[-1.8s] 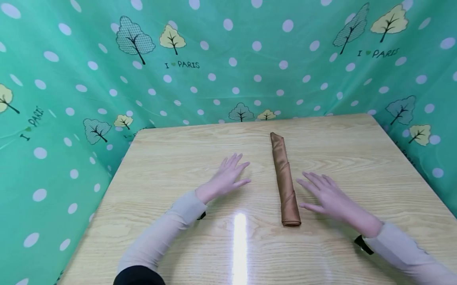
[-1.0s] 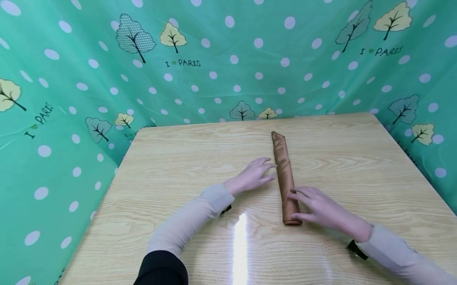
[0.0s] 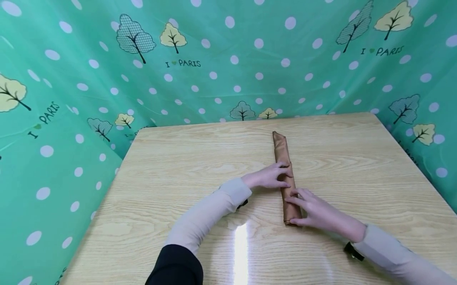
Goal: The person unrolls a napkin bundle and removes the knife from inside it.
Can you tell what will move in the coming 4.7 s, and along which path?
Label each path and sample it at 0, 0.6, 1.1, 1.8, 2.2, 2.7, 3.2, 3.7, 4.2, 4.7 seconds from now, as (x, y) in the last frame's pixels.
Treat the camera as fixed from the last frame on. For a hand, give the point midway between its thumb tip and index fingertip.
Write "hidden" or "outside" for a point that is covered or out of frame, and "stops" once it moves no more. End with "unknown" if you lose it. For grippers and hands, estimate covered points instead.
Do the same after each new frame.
brown satin napkin: (287, 180) (287, 180) (288, 181) (289, 189) (289, 190) (289, 190) (290, 190) (289, 191) (287, 191) (284, 192)
right hand: (287, 211) (292, 212) (303, 212) (312, 217) (311, 220) (313, 220) stops

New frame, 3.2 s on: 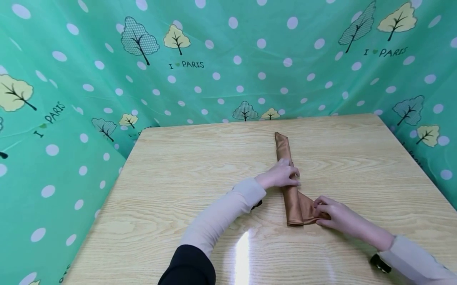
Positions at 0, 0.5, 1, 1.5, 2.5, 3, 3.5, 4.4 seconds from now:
brown satin napkin: (291, 191) (291, 191) (289, 192) (286, 192) (279, 193) stops
left hand: (299, 182) (297, 184) (292, 180) (285, 180) (269, 179) (272, 176) (278, 177) (279, 179)

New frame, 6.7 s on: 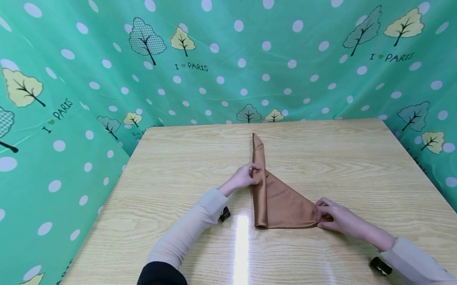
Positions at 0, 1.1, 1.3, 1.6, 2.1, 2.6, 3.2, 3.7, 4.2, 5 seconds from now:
brown satin napkin: (273, 196) (272, 196) (272, 196) (272, 197) (271, 196) (270, 196) (268, 196) (266, 196) stops
left hand: (257, 177) (261, 177) (264, 179) (266, 181) (265, 181) (260, 179) (249, 178) (243, 177) (239, 178) (247, 175)

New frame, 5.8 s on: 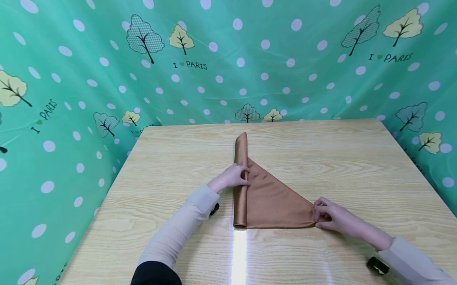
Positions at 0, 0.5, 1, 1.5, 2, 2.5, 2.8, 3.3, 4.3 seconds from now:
brown satin napkin: (262, 195) (262, 195) (260, 194) (258, 194) (256, 194) stops
left hand: (247, 177) (246, 178) (244, 177) (237, 176) (229, 175) (225, 174) (221, 175) (221, 174) (228, 178)

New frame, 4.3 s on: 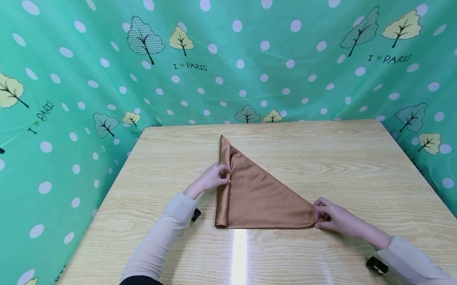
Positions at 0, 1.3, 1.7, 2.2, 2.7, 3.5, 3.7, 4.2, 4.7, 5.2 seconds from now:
left hand: (227, 178) (227, 179) (221, 179) (213, 178) (206, 179) (206, 177) (207, 175) (212, 180) (215, 183) (214, 183)

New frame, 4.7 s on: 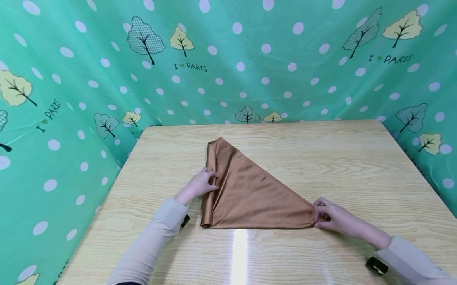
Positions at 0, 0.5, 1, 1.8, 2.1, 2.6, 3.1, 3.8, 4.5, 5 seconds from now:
brown satin napkin: (246, 194) (245, 194) (243, 194) (240, 193) (239, 193) stops
left hand: (215, 183) (214, 183) (209, 183) (198, 181) (193, 181) (193, 182) (194, 177) (201, 184) (199, 184) (190, 182)

